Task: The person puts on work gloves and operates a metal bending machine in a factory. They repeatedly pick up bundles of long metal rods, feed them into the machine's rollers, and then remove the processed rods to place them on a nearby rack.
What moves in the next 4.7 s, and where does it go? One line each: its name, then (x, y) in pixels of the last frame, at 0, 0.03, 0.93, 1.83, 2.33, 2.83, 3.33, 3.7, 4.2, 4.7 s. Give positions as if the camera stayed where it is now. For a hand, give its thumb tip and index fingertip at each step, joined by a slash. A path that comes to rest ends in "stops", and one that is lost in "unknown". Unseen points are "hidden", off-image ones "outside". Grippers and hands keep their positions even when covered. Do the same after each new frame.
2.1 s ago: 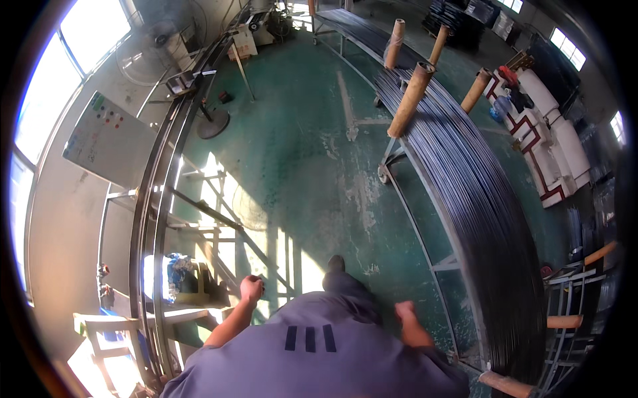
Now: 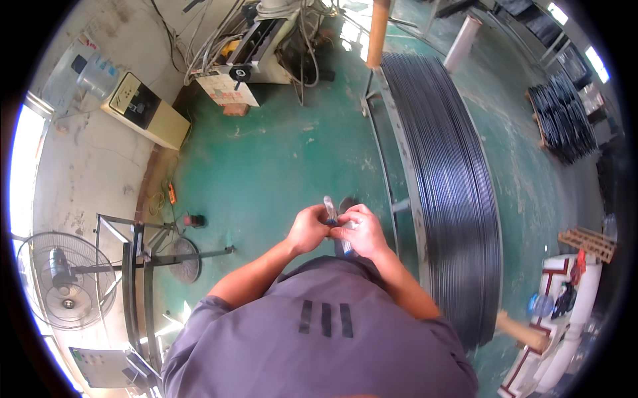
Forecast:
left hand: (332, 232)/(328, 223) (330, 223)/(326, 215) (327, 61)/(329, 63) (382, 11)/(385, 14) outside outside outside outside outside outside
right hand: (332, 233)/(341, 222) (332, 223)/(340, 213) (331, 50)/(331, 51) outside outside outside outside outside outside outside

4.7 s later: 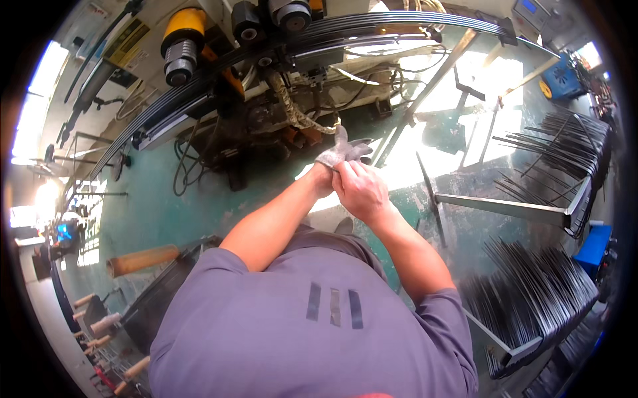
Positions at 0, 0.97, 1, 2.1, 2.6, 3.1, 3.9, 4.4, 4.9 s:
left hand: (346, 132)/(368, 153) (246, 160)/(270, 147) (244, 161)/(268, 149) (270, 169)/(278, 174) (201, 168)/(226, 150) (150, 177)/(162, 138) (160, 179)/(174, 174) (234, 219)/(255, 220) (248, 214)/(247, 221)
right hand: (336, 174)/(341, 175) (276, 226)/(288, 223) (274, 228)/(286, 224) (246, 223)/(234, 218) (250, 215)/(259, 204) (241, 191)/(240, 187) (233, 199)/(231, 194) (261, 205)/(258, 196) (253, 205)/(256, 200)

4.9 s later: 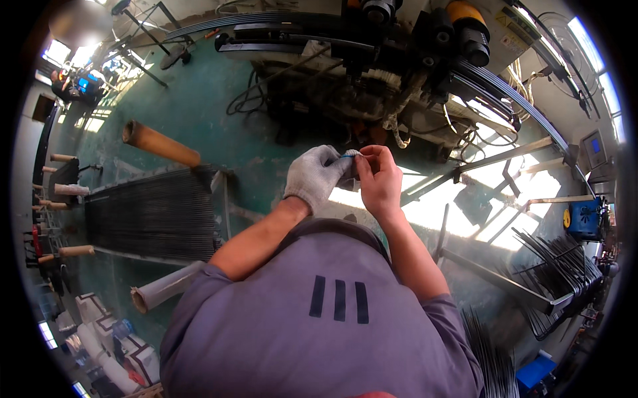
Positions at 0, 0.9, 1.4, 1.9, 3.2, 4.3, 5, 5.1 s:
left hand: (350, 162)/(338, 167) (353, 150)/(344, 158) (321, 152)/(319, 155) (329, 157)/(327, 158) (386, 199)/(377, 199) (267, 96)/(271, 99) (278, 140)/(278, 140) (281, 129)/(282, 132)
right hand: (360, 156)/(363, 154) (360, 160)/(360, 150) (341, 159)/(343, 158) (327, 122)/(313, 124) (394, 147)/(390, 140) (378, 180)/(373, 185) (377, 178)/(376, 186) (387, 167)/(385, 175)

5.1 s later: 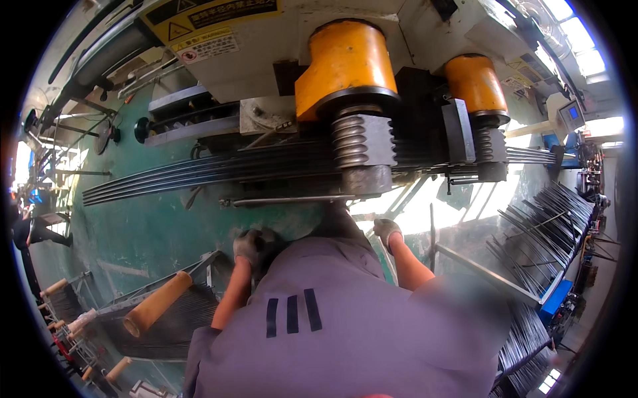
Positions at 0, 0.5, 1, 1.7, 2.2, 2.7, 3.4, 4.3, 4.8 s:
bundle of long dark metal rods: (409, 152) (409, 152) (409, 152) (409, 152) (410, 152) (404, 143) (399, 137) (403, 143) (395, 142)
left hand: (259, 236)/(260, 234) (253, 232)/(256, 235) (227, 231)/(233, 232) (124, 181)/(149, 152) (32, 144)/(49, 110) unknown
right hand: (373, 224)/(372, 229) (357, 252)/(359, 254) (365, 239)/(366, 241) (400, 178)/(400, 168) (452, 149)/(439, 139) (445, 125)/(443, 115) (443, 129)/(446, 117) (447, 126)/(445, 117) (430, 130)/(427, 123)

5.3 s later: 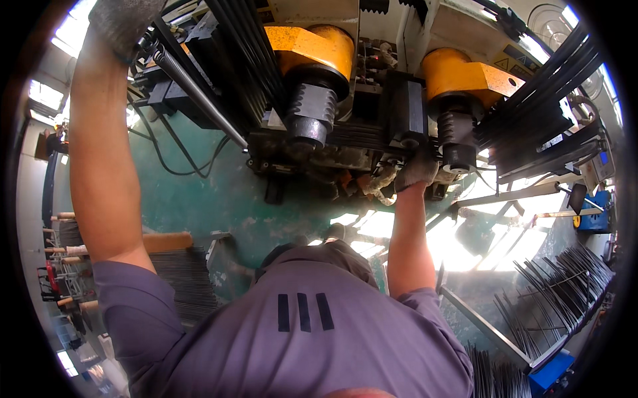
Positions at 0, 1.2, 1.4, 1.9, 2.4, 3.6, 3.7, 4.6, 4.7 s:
bundle of long dark metal rods: (359, 135) (390, 191) (435, 259) (514, 374) hidden hidden hidden hidden hidden
left hand: outside (103, 71)/(123, 43) (208, 189)/(223, 166) (425, 311)/(429, 309) (430, 314)/(430, 311) (160, 350)/(161, 349) (160, 350)/(160, 350) (168, 367)/(167, 364) (166, 365)/(169, 365)
right hand: (416, 145)/(407, 135) (413, 180)/(413, 177) (462, 261)/(462, 255) (532, 376)/(531, 375) (554, 338)/(559, 335) (239, 309)/(228, 290) (237, 311)/(226, 292) (221, 305)/(216, 293) (222, 305)/(219, 295)

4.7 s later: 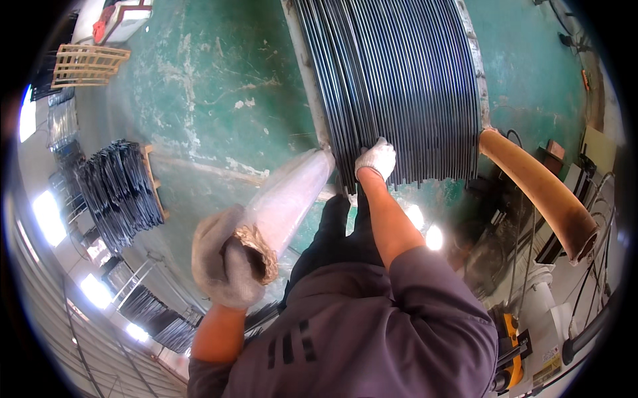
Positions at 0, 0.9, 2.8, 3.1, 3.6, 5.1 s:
bundle of long dark metal rods: (348, 60) (341, 55) (444, 332) (469, 354) (495, 350) (494, 339)
left hand: (245, 245)/(231, 214) (237, 232)/(231, 197) (494, 321)/(497, 320) (527, 360)/(529, 358) (586, 268)/(582, 272) (555, 303)/(552, 303)
right hand: (363, 148)/(381, 143) (360, 149)/(368, 148) (416, 352)/(422, 347) (429, 358)/(432, 355) (472, 365)/(473, 361) (458, 346)/(460, 335)

